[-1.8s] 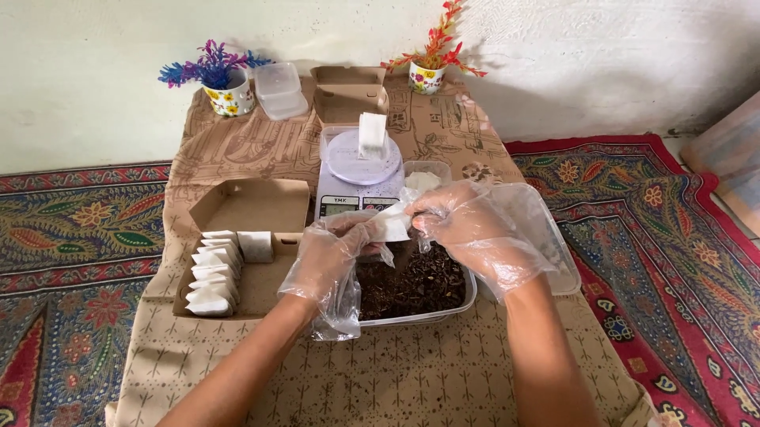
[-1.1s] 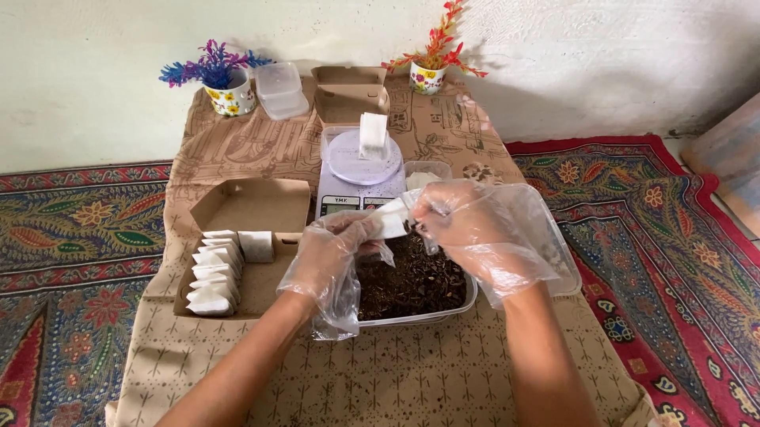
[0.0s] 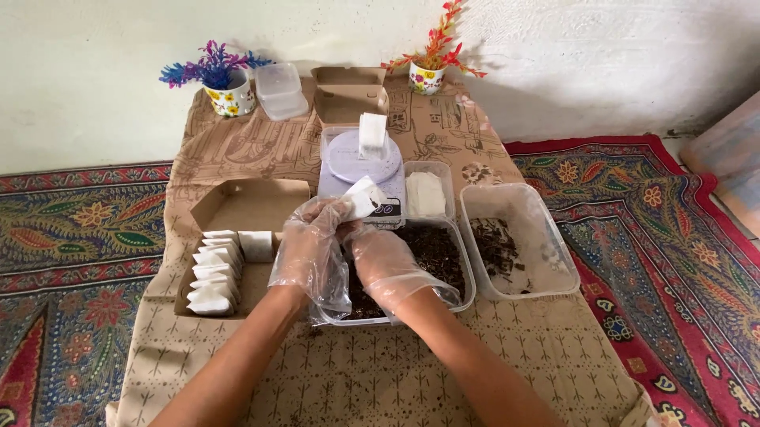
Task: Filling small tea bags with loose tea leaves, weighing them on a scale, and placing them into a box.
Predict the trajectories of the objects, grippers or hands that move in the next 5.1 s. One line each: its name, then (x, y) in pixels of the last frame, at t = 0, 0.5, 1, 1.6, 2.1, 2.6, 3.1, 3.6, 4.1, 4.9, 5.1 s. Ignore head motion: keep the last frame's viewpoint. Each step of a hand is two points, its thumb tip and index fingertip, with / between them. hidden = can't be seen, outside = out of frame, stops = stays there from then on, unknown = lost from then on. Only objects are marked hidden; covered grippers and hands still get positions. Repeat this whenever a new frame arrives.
white filled tea bag: (361, 199) (369, 205) (386, 220) (374, 203) (396, 200) (397, 205) (389, 202) (386, 201) (382, 197) (366, 208) (366, 209)
left hand: (352, 204)/(349, 203) (360, 209)/(355, 210) (383, 222)/(382, 221) (359, 215)/(365, 207) (364, 224)/(380, 214) (375, 229)/(375, 221) (376, 227)/(381, 218) (371, 221)/(369, 214) (387, 218)/(374, 207) (367, 216)/(349, 205) (368, 216)/(353, 204)
right hand: (368, 275)/(366, 261) (406, 222)/(396, 216) (418, 214)/(410, 211) (398, 247)/(400, 234) (402, 209)/(419, 225) (415, 213)/(430, 226) (377, 219)/(385, 221) (380, 207)/(390, 200) (389, 212)/(406, 230) (393, 216)/(403, 221) (391, 221)/(401, 219)

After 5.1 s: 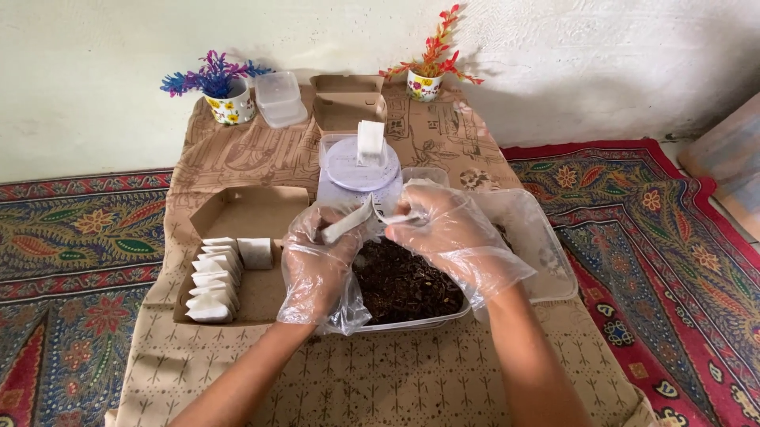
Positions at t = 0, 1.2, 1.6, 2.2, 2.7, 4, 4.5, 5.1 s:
white filled tea bag: (363, 215) (373, 191) (372, 195) (374, 205) (377, 213) (371, 143) (358, 130) (359, 203)
left hand: (366, 222)/(351, 210) (367, 223)/(361, 216) (378, 225)/(362, 218) (388, 223)/(374, 217) (376, 244)/(379, 231) (360, 238)/(365, 230) (363, 228)/(352, 201) (365, 217)/(361, 217)
right hand: (387, 227)/(397, 225) (361, 217)/(365, 198) (372, 213)/(376, 215) (365, 214)/(373, 205) (380, 207)/(385, 203) (365, 137)/(386, 123) (363, 122)/(365, 118) (336, 218)/(357, 184)

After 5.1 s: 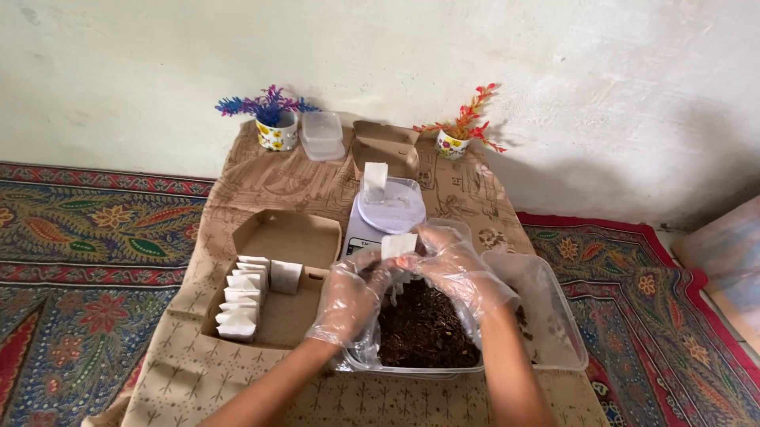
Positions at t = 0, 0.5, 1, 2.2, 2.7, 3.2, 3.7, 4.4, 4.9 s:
white filled tea bag: (398, 247) (389, 246) (386, 266) (391, 260) (391, 260) (392, 253) (387, 267) (399, 251) (293, 281)
left hand: (403, 261)/(396, 259) (400, 254)/(390, 257) (392, 239)/(387, 243) (398, 250)/(390, 236) (391, 244)/(386, 236) (397, 252)/(390, 230) (390, 250)/(387, 243) (398, 263)/(398, 258) (402, 284)/(390, 286)
right hand: (378, 258)/(396, 228) (396, 252)/(407, 252) (386, 250)/(389, 237) (393, 243)/(392, 246) (398, 243)/(397, 234) (398, 251)/(390, 229) (393, 261)/(390, 254) (418, 247)/(414, 256) (300, 271)/(304, 275)

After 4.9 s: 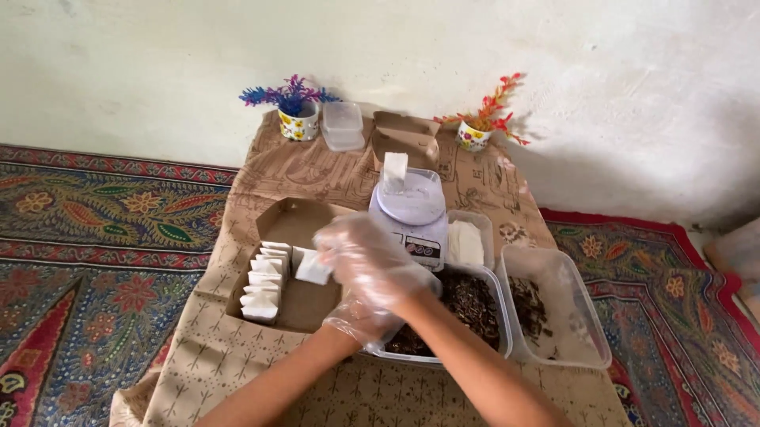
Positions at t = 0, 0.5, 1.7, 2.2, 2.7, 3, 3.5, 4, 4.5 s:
white paper tea bag: hidden hidden (463, 241) (453, 238) (427, 247) (420, 242) (410, 248) (419, 264) (398, 242)
white empty tea bag: hidden hidden hidden (465, 261) (425, 306) (429, 297) (462, 244) (473, 242) (489, 237)
left hand: (421, 274)/(409, 276) (420, 265)/(404, 272) (421, 287)/(410, 278) (408, 232)/(415, 222) (414, 258)/(412, 244) (409, 243)/(404, 231) (412, 244)/(396, 238) (419, 250)/(404, 242) (394, 235)/(381, 236)
right hand: (320, 257)/(324, 261) (307, 236)/(308, 233) (489, 216)/(490, 221) (462, 227)/(460, 224) (438, 225)/(436, 223) (443, 240)/(440, 240) (488, 237)/(477, 238) (438, 243)/(438, 246) (429, 268)/(415, 223)

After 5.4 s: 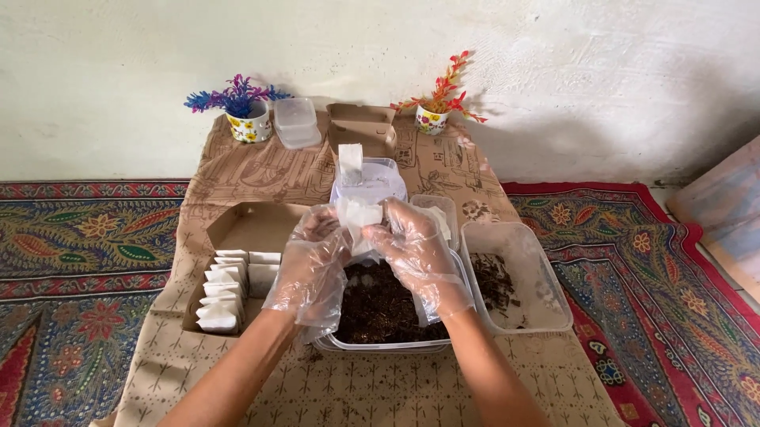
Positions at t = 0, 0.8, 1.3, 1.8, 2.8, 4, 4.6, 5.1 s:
white paper tea bag: (360, 222) (361, 227) (359, 228) (378, 255) (378, 229) (375, 226) stops
left hand: (344, 235)/(336, 229) (345, 231)/(341, 228) (358, 228)/(341, 224) (385, 251)/(372, 232) (372, 236)/(374, 227) (372, 232)/(359, 220) (378, 236)/(362, 223) (383, 237)/(368, 222)
right hand: (366, 237)/(365, 217) (364, 230)/(372, 233) (366, 231)/(374, 228) (378, 241)/(376, 229) (374, 228)/(373, 230) (377, 234)/(377, 228) (378, 231)/(381, 236) (369, 240)/(371, 237)

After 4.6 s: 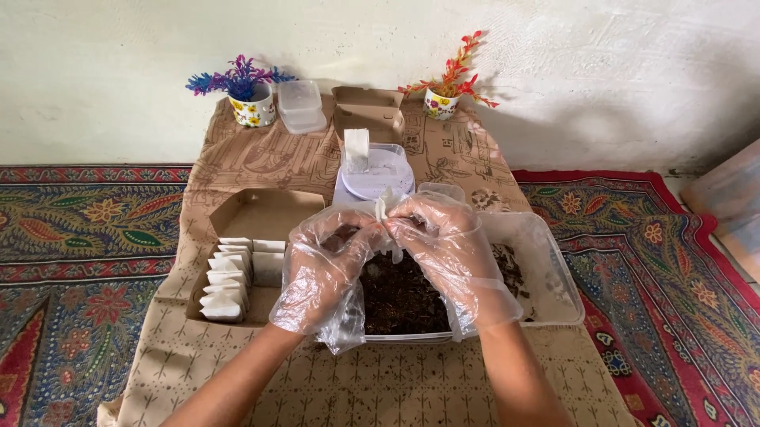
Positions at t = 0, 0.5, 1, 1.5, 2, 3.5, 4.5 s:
white paper tea bag: (385, 213) (382, 213) (390, 214) (374, 224) (373, 220) (380, 209) (370, 214)
left hand: (385, 227)/(369, 213) (390, 228)/(375, 212) (379, 216)/(373, 216) (374, 231)/(371, 210) (384, 224)/(367, 209) (352, 218)/(354, 210) (354, 220)/(353, 218)
right hand: (386, 222)/(389, 227) (377, 231)/(379, 229) (397, 220)/(402, 221) (397, 224)/(396, 222) (389, 226)/(391, 215) (399, 232)/(396, 222) (391, 266)/(387, 269)

